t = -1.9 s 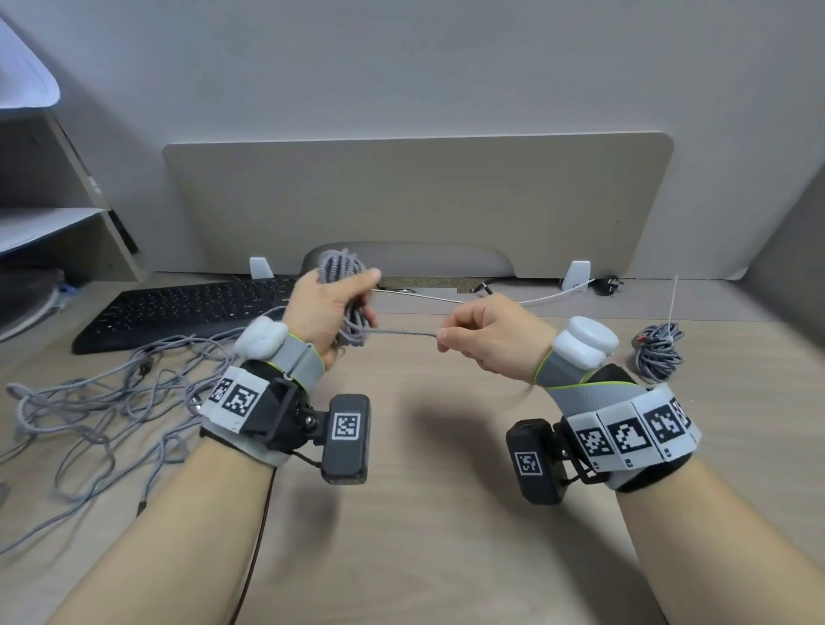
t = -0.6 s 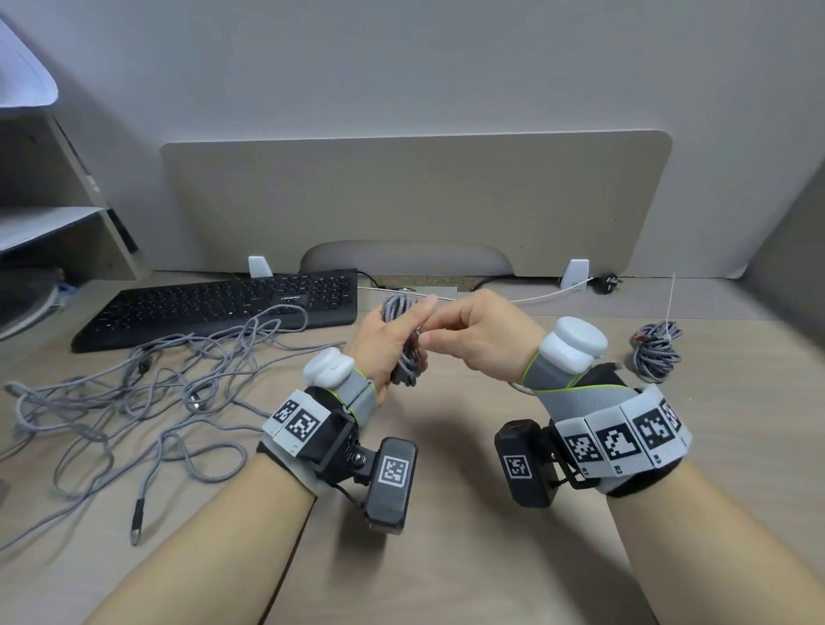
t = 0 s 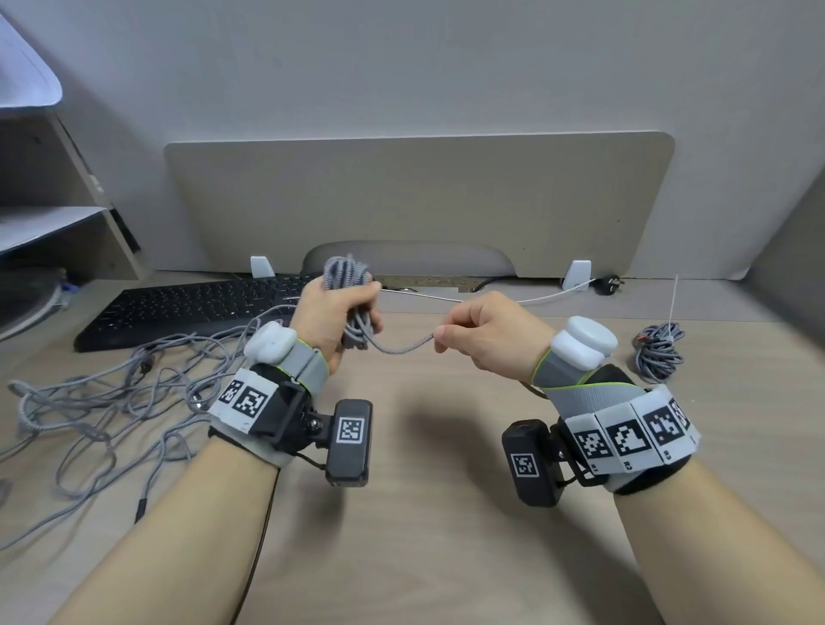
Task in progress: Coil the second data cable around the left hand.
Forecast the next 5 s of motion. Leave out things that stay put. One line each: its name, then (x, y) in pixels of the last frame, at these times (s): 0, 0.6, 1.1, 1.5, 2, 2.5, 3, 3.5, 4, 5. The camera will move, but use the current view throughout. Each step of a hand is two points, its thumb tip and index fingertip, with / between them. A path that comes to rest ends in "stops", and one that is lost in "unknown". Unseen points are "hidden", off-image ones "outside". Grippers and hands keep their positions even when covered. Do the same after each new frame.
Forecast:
gray data cable: (349, 299) (393, 321) (411, 329) (388, 312) (328, 283) (420, 333) (420, 339) (383, 314) (411, 328) (435, 339)
left hand: (379, 286)/(371, 290) (426, 324)/(406, 311) (447, 297)/(438, 315) (413, 296)/(401, 294) (356, 274)/(346, 259) (459, 335)/(439, 318) (455, 338)/(444, 332) (412, 298)/(394, 301) (439, 307)/(431, 304) (445, 362)/(438, 278)
right hand: (437, 327)/(440, 353) (447, 310)/(449, 332) (441, 302)/(443, 322) (417, 332)/(425, 357) (447, 321)/(448, 346) (445, 311)/(461, 338) (448, 308)/(460, 338) (463, 305)/(455, 327) (437, 320)/(453, 322) (426, 309)/(432, 319)

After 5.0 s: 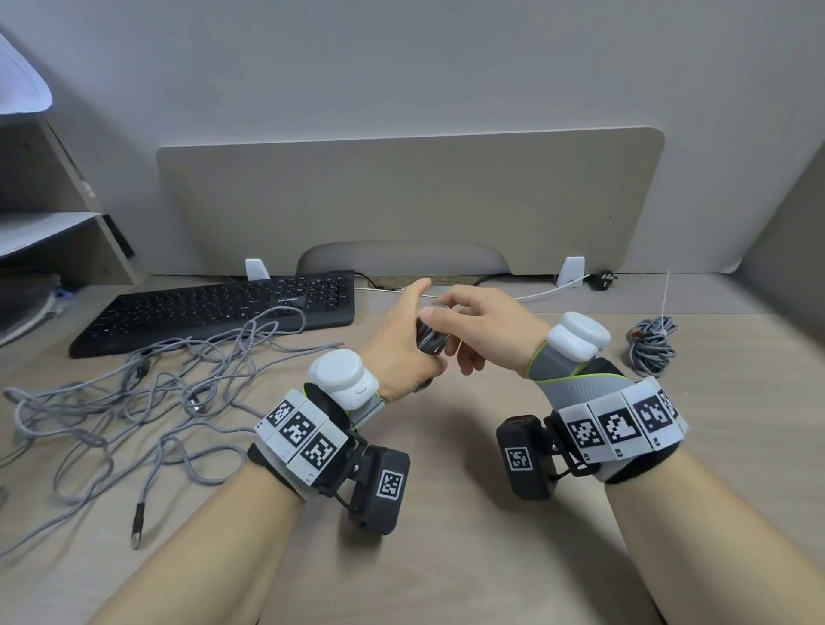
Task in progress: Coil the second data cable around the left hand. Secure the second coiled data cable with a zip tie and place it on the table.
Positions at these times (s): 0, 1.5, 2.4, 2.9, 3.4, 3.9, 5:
gray data cable: (429, 338) outside (784, 414) (694, 411) (578, 378) (550, 372) (565, 377)
white zip tie: hidden hidden hidden (722, 332) (567, 369) (547, 357) (554, 348)
left hand: (440, 360)/(432, 277) (726, 450)/(742, 454) (689, 403)/(680, 400) (611, 407)/(626, 358) (540, 400)/(541, 399) (531, 381)/(538, 378) (546, 376)/(544, 375)
right hand: (420, 308)/(426, 318) (753, 373)/(749, 398) outside (739, 361)/(742, 354) (575, 383)/(585, 395) (584, 379)/(588, 385) (574, 365)/(582, 374)

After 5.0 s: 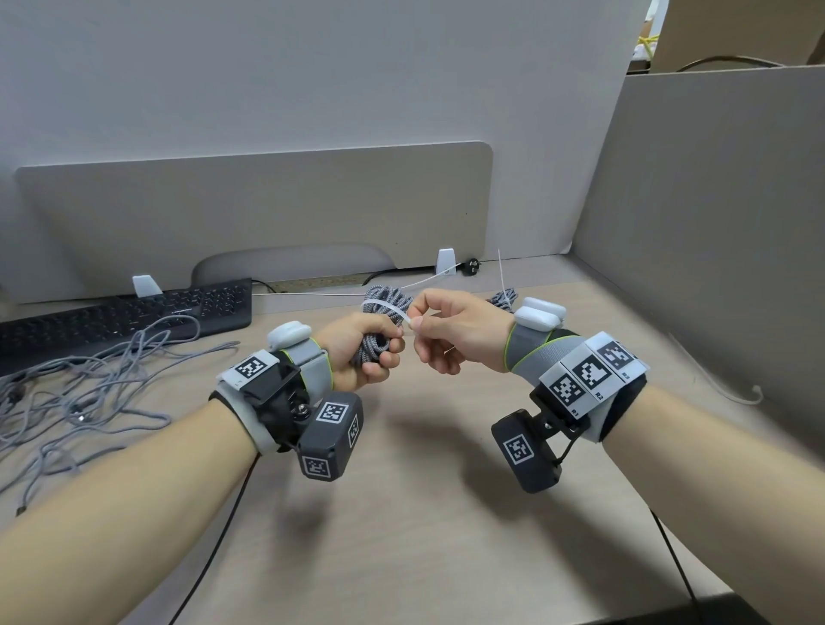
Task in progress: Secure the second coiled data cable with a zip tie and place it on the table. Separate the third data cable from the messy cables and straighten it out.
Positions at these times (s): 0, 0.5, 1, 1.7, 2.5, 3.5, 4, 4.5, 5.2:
gray data cable: (380, 320) (379, 320) (388, 319) (378, 292) (430, 310) (455, 305) stops
white zip tie: (393, 309) (392, 313) (398, 314) (407, 318) (457, 318) (466, 311) stops
gray data cable: (103, 379) (103, 379) (103, 379) (103, 379) (103, 379) (103, 379) (103, 379) (108, 373) (280, 377)
left hand: (398, 336)/(393, 333) (400, 333)/(395, 332) (408, 336)/(402, 335) (386, 311)/(371, 299) (451, 313)/(420, 315) (299, 336)/(298, 336) (163, 412)/(157, 365) (166, 412)/(167, 361) (182, 391)/(191, 398)
right hand: (410, 321)/(414, 325) (419, 328)/(415, 325) (423, 328)/(422, 327) (438, 328)/(441, 340) (485, 317)/(492, 327) (370, 334)/(376, 345) (240, 357)/(237, 343) (212, 384)/(220, 375) (322, 356)/(326, 353)

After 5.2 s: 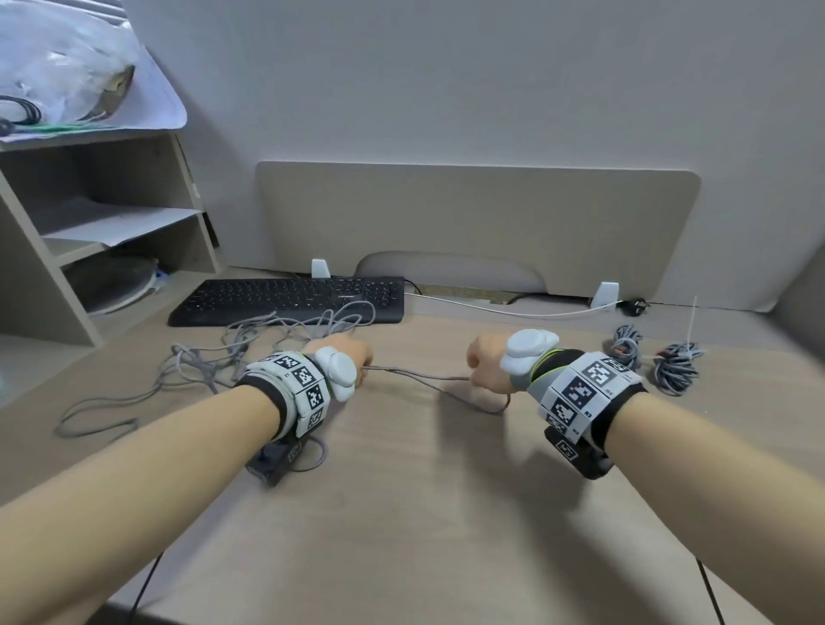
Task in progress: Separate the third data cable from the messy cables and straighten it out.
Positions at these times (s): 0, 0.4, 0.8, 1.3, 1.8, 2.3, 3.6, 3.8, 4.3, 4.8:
gray data cable: (412, 375) (405, 375) (430, 376) (411, 369) (443, 375) (434, 375) (410, 372) (410, 371) (444, 384) (419, 372)
left hand: (348, 370)/(354, 378) (388, 372)/(387, 377) (342, 371)/(351, 366) (373, 368)/(377, 371) (367, 380)/(368, 371) (372, 384)/(382, 378) (340, 397)/(363, 383) (358, 392)/(373, 385) (338, 385)/(348, 371) (346, 374)/(350, 373)
right hand: (478, 371)/(478, 367) (427, 386)/(422, 383) unknown

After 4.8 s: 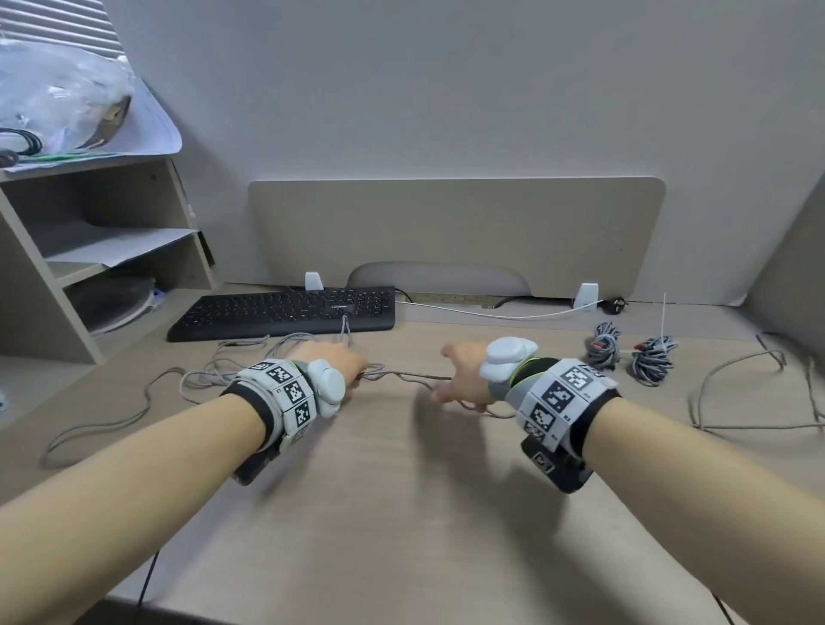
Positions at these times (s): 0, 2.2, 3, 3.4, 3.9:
gray data cable: (412, 376) (409, 386) (368, 366) (408, 375) (418, 381)
left hand: (342, 379)/(346, 378) (341, 364)/(325, 367) (319, 355)/(318, 345) (343, 347)/(334, 347) (401, 392)/(409, 375)
right hand: (434, 396)/(451, 371) (447, 393)/(450, 378) (398, 390)/(396, 401) (449, 384)/(420, 384) (465, 383)/(429, 393)

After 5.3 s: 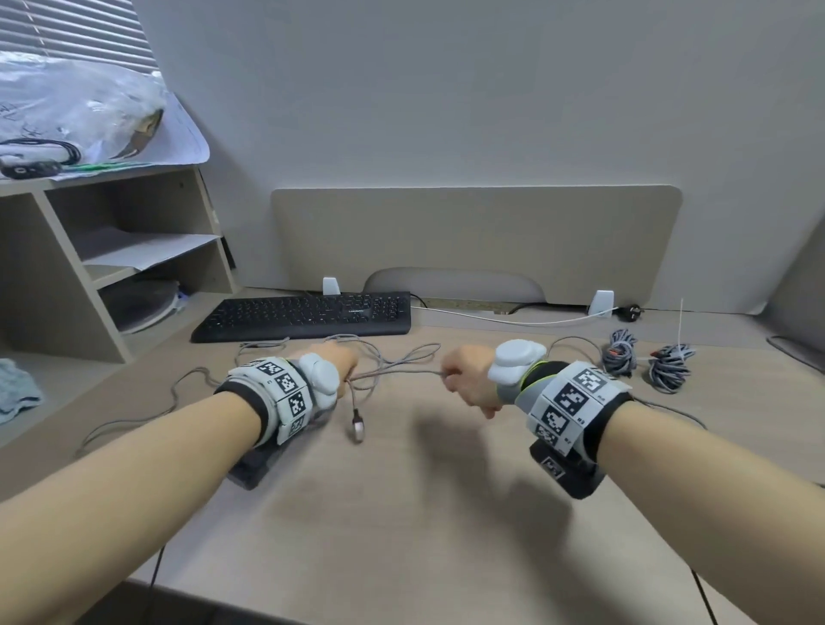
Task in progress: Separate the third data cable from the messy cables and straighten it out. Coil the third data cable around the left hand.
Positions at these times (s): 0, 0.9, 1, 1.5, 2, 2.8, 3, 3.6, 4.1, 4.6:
gray data cable: (412, 371) (401, 362) (404, 361) (444, 340) (454, 311) (469, 325) (475, 332) (470, 288) (466, 325) (454, 327)
left hand: (332, 381)/(337, 380) (384, 352)/(405, 346) (387, 359)/(399, 354) (372, 330)/(379, 342) (433, 290)/(450, 295) (417, 254)/(412, 285) (462, 286)/(463, 304) (438, 288)/(449, 302) (466, 271)/(476, 315) (462, 282)/(455, 303)
right hand: (464, 379)/(458, 394) (419, 377)/(414, 381) (430, 372)/(424, 386) (489, 359)/(482, 366) (465, 337)/(457, 351) (497, 335)/(501, 354) (501, 326)/(504, 344) (508, 318)/(506, 329) (479, 336)/(474, 348) (470, 348)/(479, 367)

